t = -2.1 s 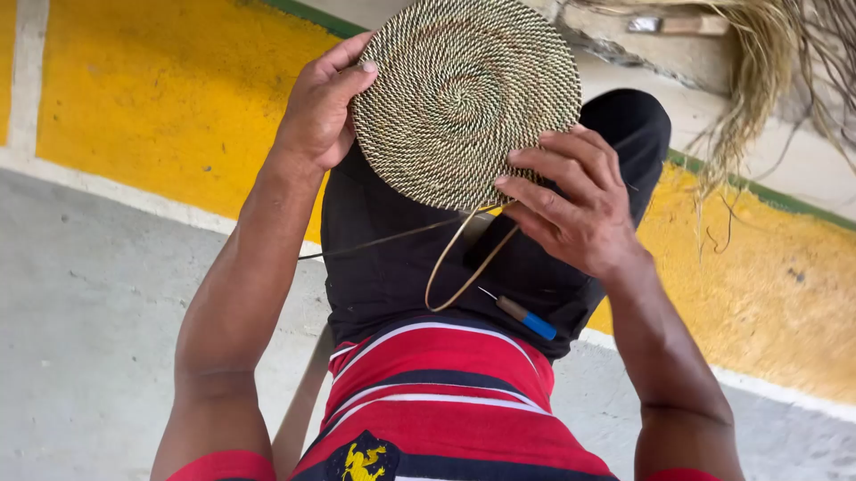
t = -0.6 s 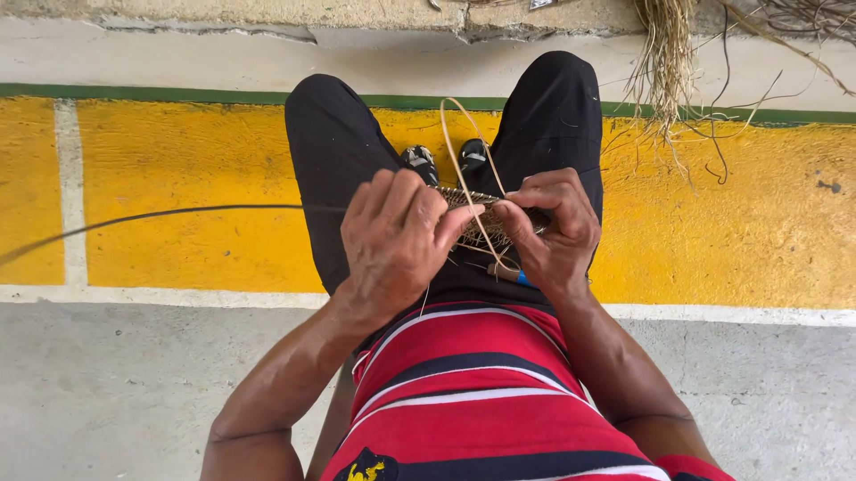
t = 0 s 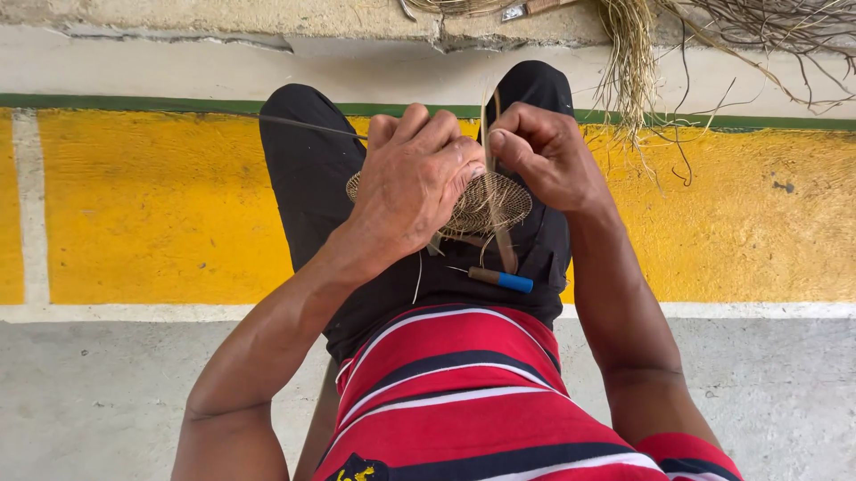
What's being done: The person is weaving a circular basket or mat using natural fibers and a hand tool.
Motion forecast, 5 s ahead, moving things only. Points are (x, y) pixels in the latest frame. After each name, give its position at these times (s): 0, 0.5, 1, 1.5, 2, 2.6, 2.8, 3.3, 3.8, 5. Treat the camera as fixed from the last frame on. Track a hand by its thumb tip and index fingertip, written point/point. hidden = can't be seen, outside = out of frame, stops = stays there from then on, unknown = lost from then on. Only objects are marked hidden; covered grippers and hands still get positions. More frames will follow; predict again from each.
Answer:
round woven fiber mat: (448, 203) (441, 194) (443, 188) (442, 183) (441, 199) (447, 203) (448, 206) (449, 213) (453, 213) (454, 208)
light tan weaving strand: (494, 194) (554, 90) (518, 149) (533, 150) (507, 179) (510, 192) (512, 211) (515, 296) (525, 302) (498, 117)
left hand: (482, 175)/(476, 160) (472, 148)/(491, 140) (509, 151)/(491, 134) (490, 117)/(482, 112) (470, 159)/(468, 149) (477, 172)/(472, 163) (465, 189)/(488, 168) (480, 197)/(482, 185) (466, 198)/(498, 187) (477, 187)/(503, 174)
right hand: (499, 137)/(502, 155) outside (528, 166)/(519, 159) (818, 268)/(800, 268) (497, 181)/(511, 179) (489, 183)/(499, 179) (490, 194)/(503, 191) (501, 141)/(507, 142) (511, 210)/(511, 200) (538, 9)/(518, 31)

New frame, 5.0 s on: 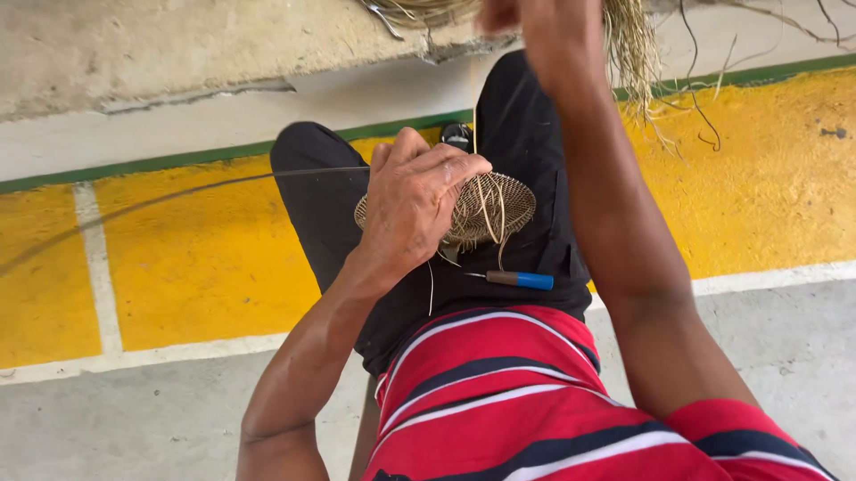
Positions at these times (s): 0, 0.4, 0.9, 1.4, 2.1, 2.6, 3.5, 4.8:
round woven fiber mat: (448, 208) (453, 210) (468, 209) (454, 198) (442, 202) (444, 199) (452, 227) (453, 219)
light tan weaving strand: (476, 114) (502, 208) (499, 164) (494, 105) (539, 165) (522, 161) (502, 271) (507, 259)
left hand: (467, 184)/(489, 167) (465, 184)/(488, 165) (470, 184)/(490, 172) (459, 152)/(474, 143) (469, 141)/(467, 141) (454, 153)/(469, 139) (463, 207)/(496, 175) (473, 197)/(492, 178)
right hand: (497, 3)/(483, 28) (493, 138)/(478, 121) unknown

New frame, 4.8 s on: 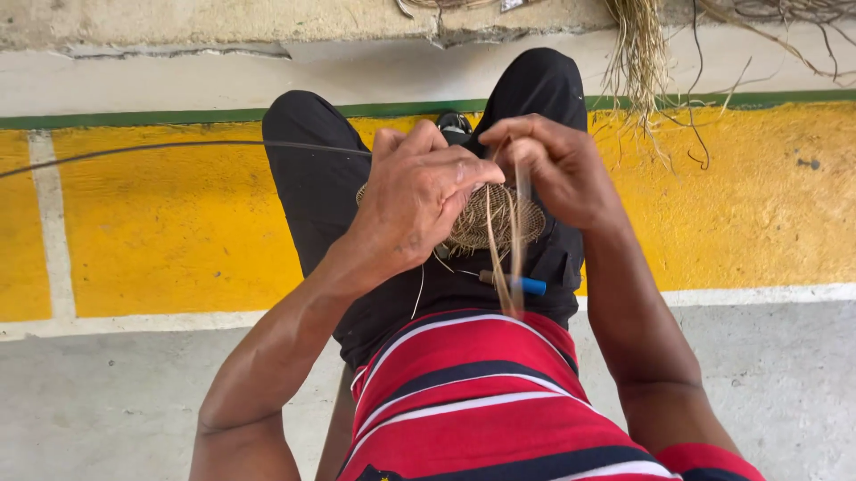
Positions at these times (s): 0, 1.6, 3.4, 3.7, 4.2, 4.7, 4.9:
round woven fiber mat: (455, 214) (451, 199) (457, 229) (451, 216) (437, 234) stops
light tan weaving strand: (506, 261) hidden hidden (534, 218) (490, 202) (496, 219) (501, 208)
left hand: (478, 193)/(502, 175) (464, 160)/(487, 151) (475, 223)/(501, 199) (475, 215)/(500, 178) (459, 284)/(441, 269) (418, 257)/(400, 236) (421, 254)/(401, 233)

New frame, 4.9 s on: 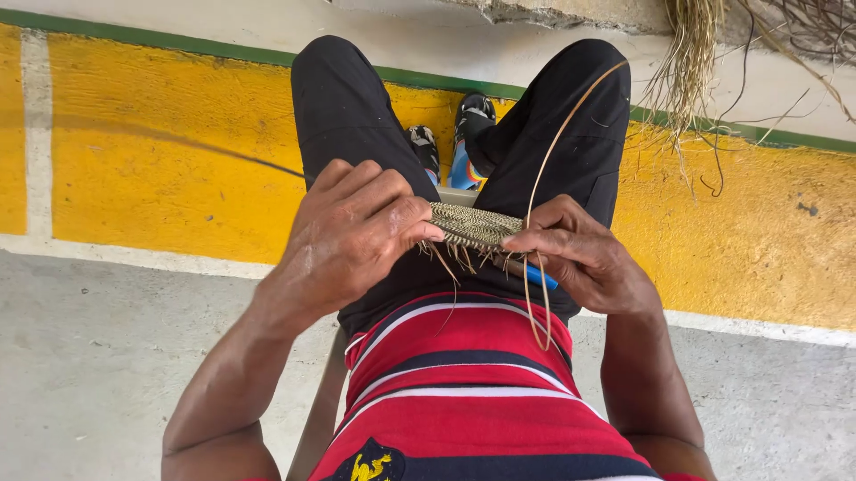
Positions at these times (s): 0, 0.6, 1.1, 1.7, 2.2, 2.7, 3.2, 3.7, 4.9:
round woven fiber mat: (465, 227) (460, 218) (478, 197) (489, 183) (494, 193) (495, 189) (495, 176) (476, 172) (472, 175)
light tan weaving strand: (531, 207) (533, 198) (565, 189) (567, 198) (550, 198) (633, 112) (541, 53) (612, 123) (576, 173)
left hand: (444, 243)/(428, 218) (486, 238)/(434, 232) (516, 175)/(513, 156) (510, 170)/(536, 145) (517, 177)/(554, 160) (519, 163)/(553, 150) (513, 151)/(537, 129) (517, 128)/(525, 123) (503, 130)/(527, 116)
right hand: (529, 263)/(512, 246) (530, 238)/(514, 224) (529, 188)/(523, 163) (569, 157)/(558, 139) (582, 86)/(565, 91) (582, 99)/(576, 94) outside (604, 169)/(608, 139) (535, 156)/(547, 156)

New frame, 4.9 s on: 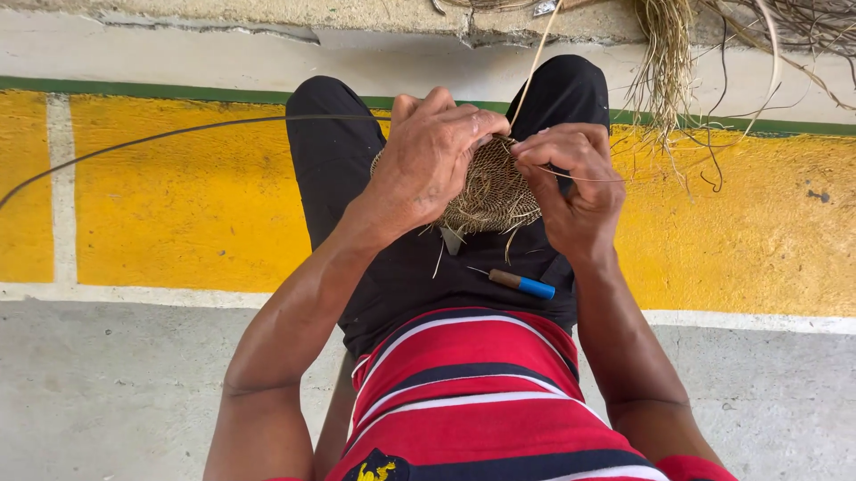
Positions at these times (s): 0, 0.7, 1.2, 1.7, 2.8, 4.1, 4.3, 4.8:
round woven fiber mat: (461, 184) (461, 184) (470, 208) (466, 196) (480, 192) (484, 178) (461, 159) (478, 169)
blue-handled awl: (519, 282) (519, 282) (519, 282) (519, 282) (519, 282) (519, 282) (508, 275) (500, 222)
light tan weaving strand: (555, 172) (534, 169) (500, 269) (577, 226) (563, 188) (490, 76) (453, 52) (453, 77)
left hand: (486, 142)/(505, 127) (488, 140)/(510, 121) (485, 185)/(522, 172) (494, 157)/(519, 145) (491, 152)/(519, 145) (484, 135)/(476, 115) (460, 118)/(446, 103) (472, 165)/(465, 143)
right hand: (517, 161)/(526, 159) (503, 152)/(513, 142) (510, 170)/(503, 165) (540, 130)/(556, 106) (522, 93)/(513, 94) (576, 75)/(576, 98) (514, 260)/(518, 241) (494, 234)/(498, 185)

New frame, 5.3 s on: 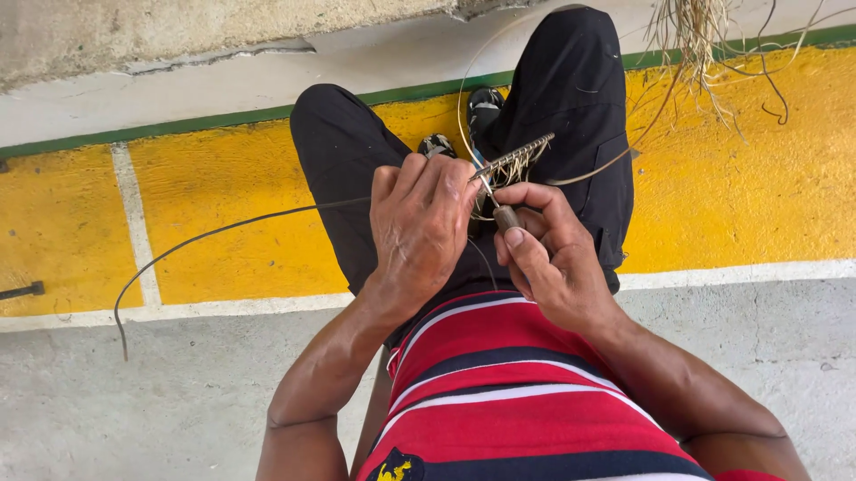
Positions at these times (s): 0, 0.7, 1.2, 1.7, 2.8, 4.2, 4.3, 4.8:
round woven fiber mat: (488, 166) (489, 174) (491, 183) (493, 166) stops
light tan weaving strand: (468, 73) (472, 73) (486, 84) (466, 114) (459, 91) (490, 46) (495, 51) (485, 77)
left hand: (482, 180)/(472, 173) (484, 190)/(467, 176) (483, 204)/(468, 189) (485, 178)/(474, 162) (485, 175)/(465, 159) (467, 177)/(468, 156) stops
right hand: (511, 230)/(501, 196) (519, 230)/(497, 183) (517, 238)/(502, 205) (511, 223)/(500, 180) (521, 228)/(504, 177) (501, 225)/(483, 180) (500, 227)/(482, 180) (509, 212)/(485, 185)

